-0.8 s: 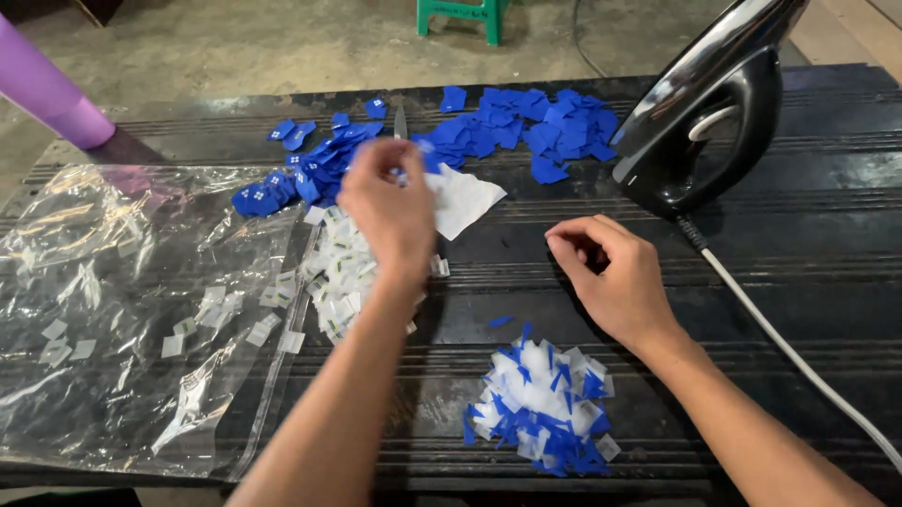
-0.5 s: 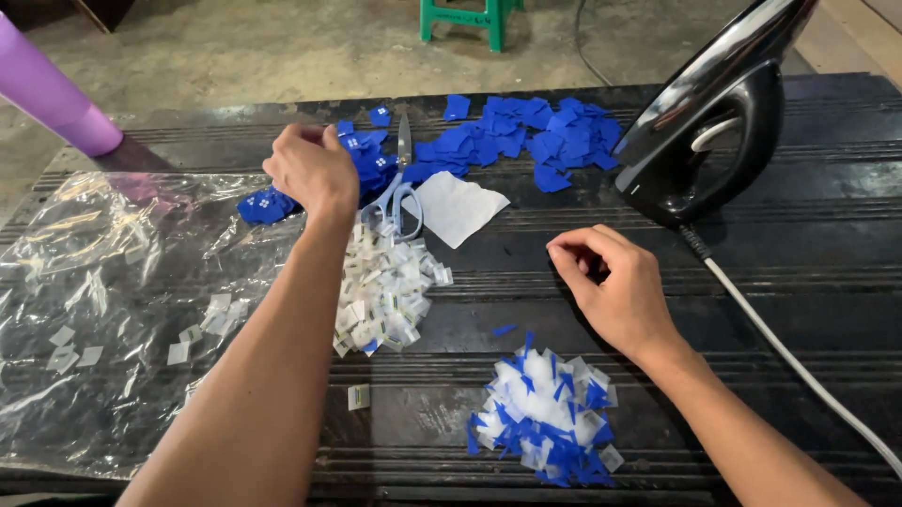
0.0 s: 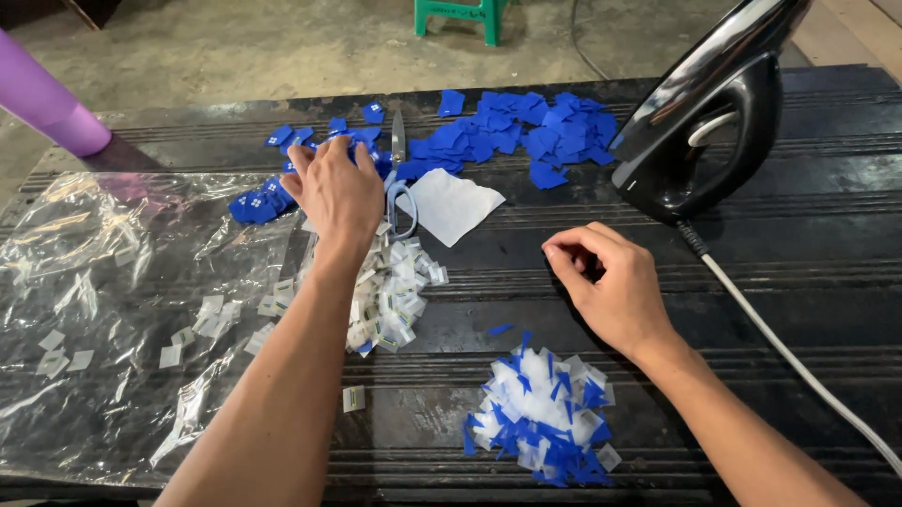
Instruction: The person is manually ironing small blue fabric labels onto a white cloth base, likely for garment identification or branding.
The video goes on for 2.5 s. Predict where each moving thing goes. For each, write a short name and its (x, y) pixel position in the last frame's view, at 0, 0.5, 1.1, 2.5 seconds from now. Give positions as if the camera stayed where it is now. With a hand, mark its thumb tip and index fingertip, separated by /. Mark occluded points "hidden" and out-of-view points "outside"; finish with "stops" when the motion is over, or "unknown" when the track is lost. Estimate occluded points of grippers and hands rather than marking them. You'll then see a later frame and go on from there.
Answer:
plain blue fabric piece: (550, 176) (550, 176) (550, 176) (545, 236)
left hand: (361, 150)/(354, 147) (474, 197)/(477, 182) (537, 240)/(551, 197) (541, 248)/(544, 242)
right hand: (551, 249)/(547, 249) (554, 239)/(548, 230) (552, 231)/(551, 195) (559, 244)/(564, 239)

